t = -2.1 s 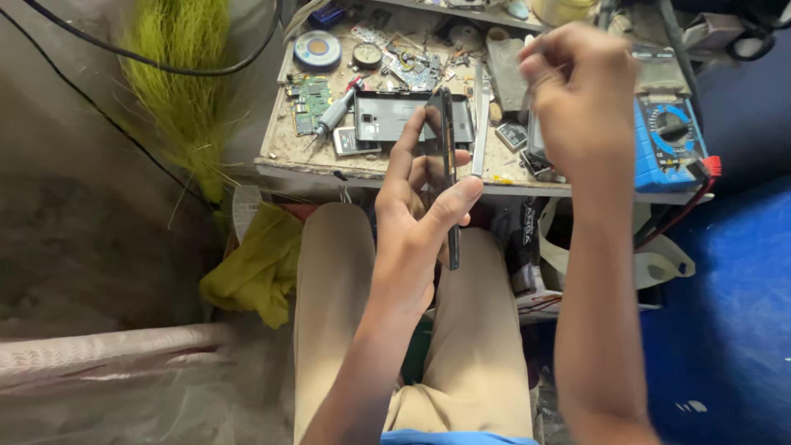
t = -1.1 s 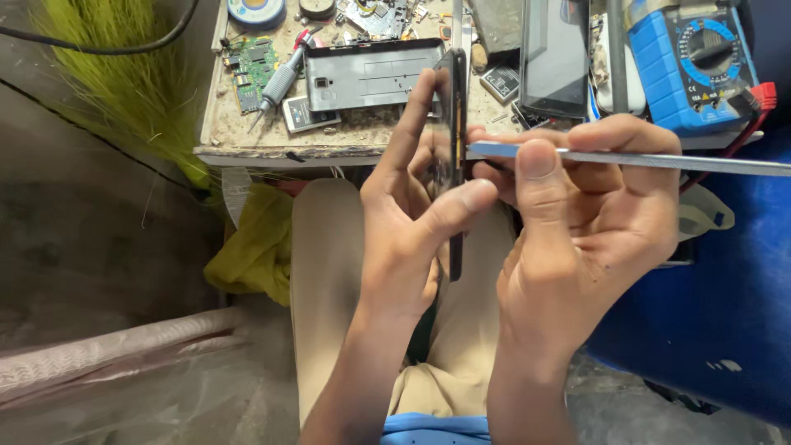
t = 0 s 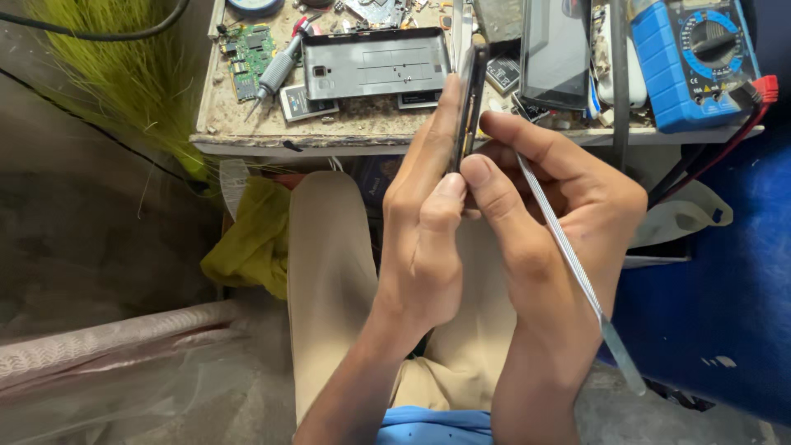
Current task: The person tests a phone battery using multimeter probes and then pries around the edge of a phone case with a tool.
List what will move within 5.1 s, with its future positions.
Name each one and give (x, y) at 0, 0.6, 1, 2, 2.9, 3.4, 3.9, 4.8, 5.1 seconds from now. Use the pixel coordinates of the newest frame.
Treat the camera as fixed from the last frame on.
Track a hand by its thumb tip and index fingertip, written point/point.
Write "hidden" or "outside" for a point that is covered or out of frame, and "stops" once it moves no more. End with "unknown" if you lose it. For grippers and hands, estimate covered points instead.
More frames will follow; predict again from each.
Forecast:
black smartphone: (463, 148) (477, 142) (479, 142) (472, 136) (474, 130) (472, 132) (470, 134) (466, 140) (467, 141)
metal double-ended pry tool: (567, 247) (577, 245) (587, 241) (638, 206) (653, 185) (649, 181) (645, 180) (644, 174) (632, 177)
left hand: (453, 185)/(448, 88) (463, 179)/(468, 100) (469, 179)/(472, 96) (464, 169)/(460, 86) (471, 180)/(445, 96) (468, 181)/(442, 97) (466, 178)/(448, 99) (477, 171)/(445, 92) (476, 166)/(457, 93)
right hand: (476, 162)/(491, 117) (497, 154)/(508, 108) (495, 153)/(511, 109) (557, 144)/(551, 119) (565, 125)/(570, 132) (563, 123)/(568, 129) (558, 122)/(564, 129) (553, 119)/(561, 123) (537, 121)/(546, 125)

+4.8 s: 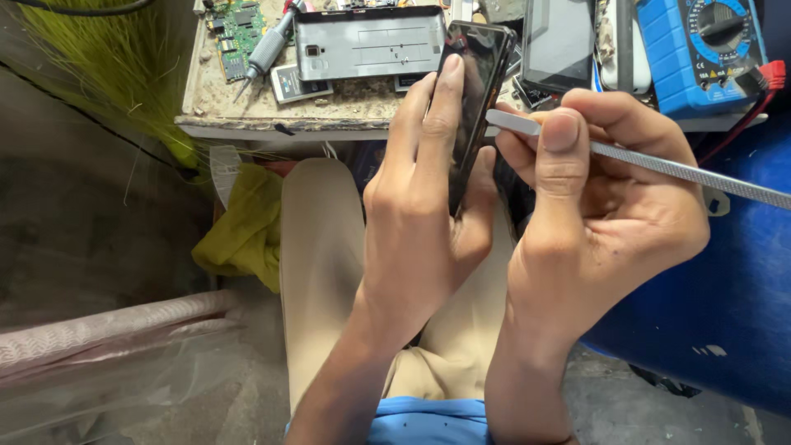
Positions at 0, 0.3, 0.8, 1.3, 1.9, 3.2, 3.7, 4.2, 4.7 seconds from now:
black smartphone: (467, 126) (468, 128) (477, 129) (497, 136) (505, 138) (469, 144) (491, 159) (463, 153) (489, 178)
metal double-ended pry tool: (659, 163) (646, 167) (650, 161) (671, 146) (692, 191) (581, 177) (636, 184) (589, 185) (618, 204)
left hand: (478, 159)/(446, 74) (476, 155)/(459, 75) (480, 157)/(466, 86) (490, 167)/(483, 102) (502, 172)/(500, 108) (460, 153)/(454, 143) (478, 161)/(471, 149) (426, 155)/(419, 141) (480, 186)/(453, 149)
right hand: (563, 103)/(570, 108) (546, 106)/(554, 110) (554, 104)/(564, 106) (613, 137)/(583, 123) (678, 166)/(678, 109) (486, 138)/(519, 107) (566, 124)/(570, 126) (519, 126)/(527, 105) (505, 184)/(553, 145)

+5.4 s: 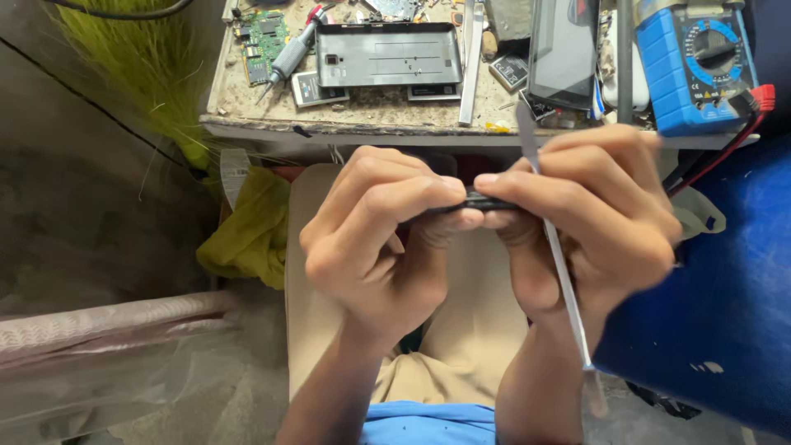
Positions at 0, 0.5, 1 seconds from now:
black smartphone: (476, 200) (467, 184) (476, 179)
metal double-ended pry tool: (559, 257) (555, 237) (571, 240)
left hand: (482, 193)/(449, 180) (470, 184)/(446, 165) (456, 180)/(446, 149)
right hand: (461, 195)/(488, 164) (478, 181)/(492, 157) (500, 171)/(515, 160)

